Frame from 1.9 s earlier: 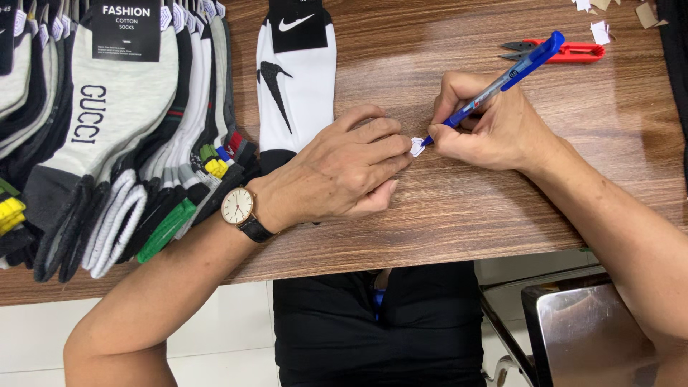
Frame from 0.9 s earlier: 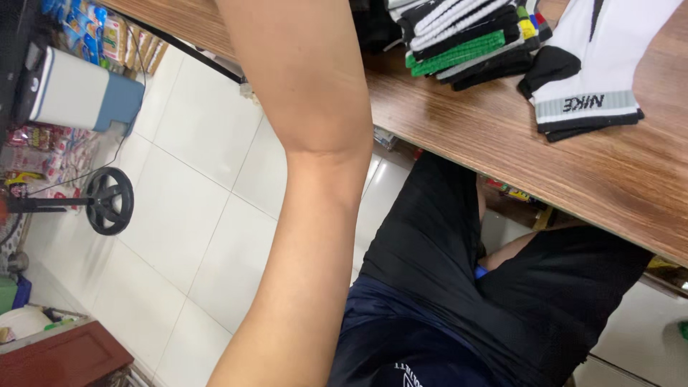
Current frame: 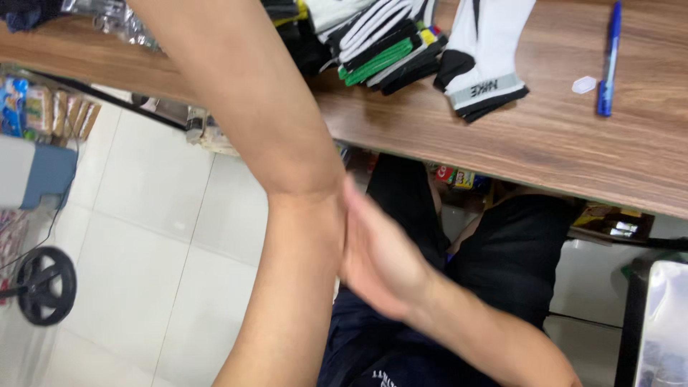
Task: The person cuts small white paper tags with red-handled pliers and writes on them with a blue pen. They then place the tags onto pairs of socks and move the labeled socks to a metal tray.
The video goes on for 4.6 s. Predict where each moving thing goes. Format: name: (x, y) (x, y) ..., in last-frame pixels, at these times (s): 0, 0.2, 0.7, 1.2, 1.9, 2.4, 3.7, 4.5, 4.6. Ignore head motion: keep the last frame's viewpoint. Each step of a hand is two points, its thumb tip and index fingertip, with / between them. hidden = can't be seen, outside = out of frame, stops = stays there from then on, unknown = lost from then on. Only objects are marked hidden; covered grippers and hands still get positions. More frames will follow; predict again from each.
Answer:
blue ballpoint pen: (609, 59) (609, 59) (609, 59) outside outside (685, 20) (663, 39) stops
hexagonal white paper tag: (584, 85) (584, 85) (584, 85) (556, 87) (555, 83) stops
right hand: (372, 175)/(322, 172) (602, 213)/(503, 168) (648, 63)/(617, 34) outside (630, 41)/(631, 35) (605, 49)/(614, 48) (586, 64)/(601, 64) stops

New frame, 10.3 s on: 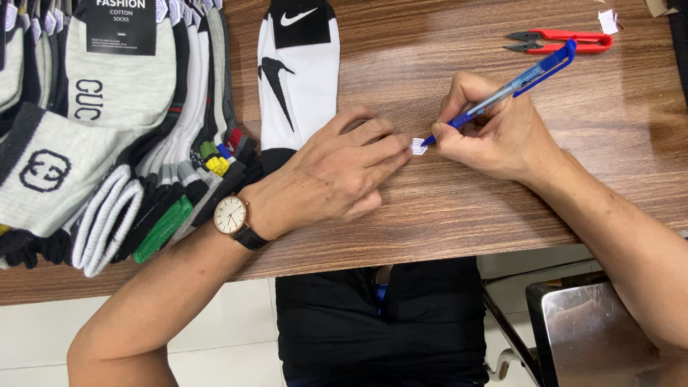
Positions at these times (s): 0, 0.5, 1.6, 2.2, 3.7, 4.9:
blue ballpoint pen: (499, 95) (498, 92) (497, 93) (498, 92) (498, 98) (456, 102)
left hand: (381, 191)/(407, 155) (378, 187)/(409, 157) (376, 197)/(415, 159) (377, 200)/(417, 157) (376, 201)/(412, 157) (366, 141)/(389, 120)
right hand: (437, 135)/(454, 129) (435, 134)/(453, 129) (432, 135)/(453, 131) (432, 137)/(453, 133) (430, 139)/(452, 135) (460, 90)/(447, 74)

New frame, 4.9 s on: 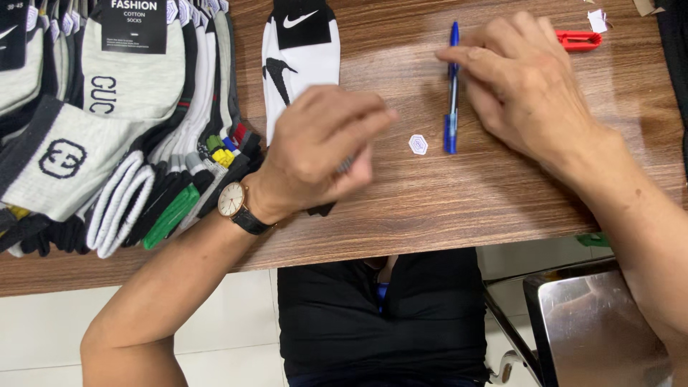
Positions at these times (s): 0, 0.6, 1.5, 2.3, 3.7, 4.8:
hexagonal white paper tag: (418, 144) (399, 120) (362, 73) (330, 31) (324, 36) hidden
white Nike socks with black swoosh: (301, 73) (311, 100) (308, 161) (311, 143) (318, 147) (320, 130)
left hand: (364, 132)/(385, 112) (333, 93)/(307, 76) (314, 63)/(299, 57) (304, 45)/(298, 52) (320, 58)/(311, 64) (328, 96)/(310, 38)
right hand: (453, 84)/(440, 69) (386, 248)/(422, 197) (368, 65)/(359, 41) (337, 20)/(337, 20) (326, 10)/(332, 20) (318, 13)/outside

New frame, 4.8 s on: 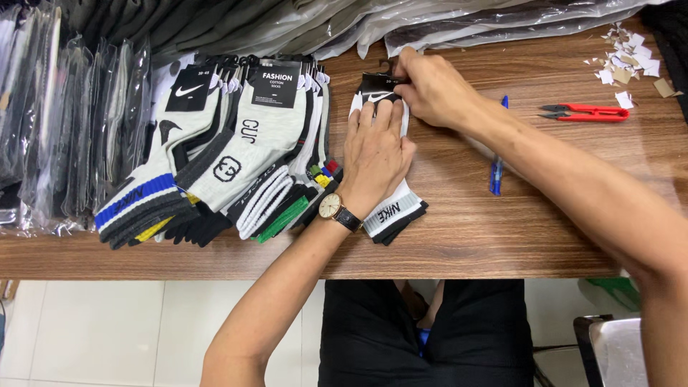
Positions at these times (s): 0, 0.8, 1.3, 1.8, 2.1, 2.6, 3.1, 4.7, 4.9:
white Nike socks with black swoosh: (400, 161) (448, 142) (219, 74) (230, 120) (221, 92) (272, 153) (289, 145) hidden hidden
left hand: (406, 139)/(398, 101) (411, 272)/(412, 241) (203, 189)/(213, 171) (187, 221)/(219, 199) (172, 178)/(215, 171) (216, 238)/(196, 214) (266, 225)/(270, 207) unknown
right hand: (398, 86)/(404, 72) (447, 6)/(437, 5) unknown

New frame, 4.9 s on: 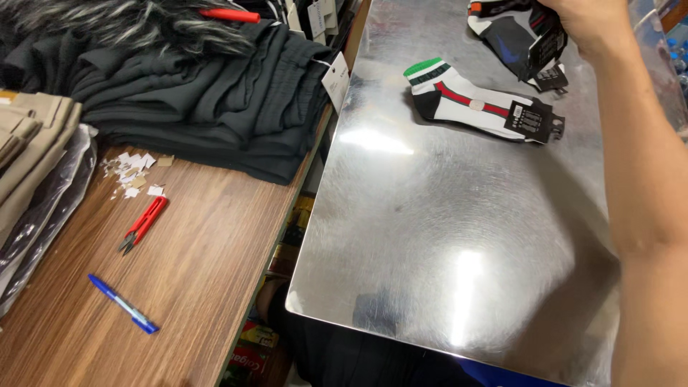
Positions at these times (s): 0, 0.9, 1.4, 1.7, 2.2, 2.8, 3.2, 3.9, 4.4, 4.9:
black Gucci socks: (543, 38) outside outside outside outside outside outside stops
square white paper scrap: hidden hidden hidden hidden hidden hidden hidden (136, 157) (137, 159) (99, 271)
left hand: (214, 372)/(155, 330) outside outside outside outside (96, 370)/(31, 376) (103, 352)/(30, 364) (121, 292)/(94, 279) (105, 298)/(89, 289) (101, 298)/(88, 290)
right hand: outside/(550, 7) (121, 312)/(91, 326) (81, 343)/(43, 352) (50, 380)/(49, 348) outside (112, 320)/(93, 307) (162, 161)/(155, 157) (136, 150)/(138, 147) (134, 155)/(141, 154) (99, 261)/(105, 261)

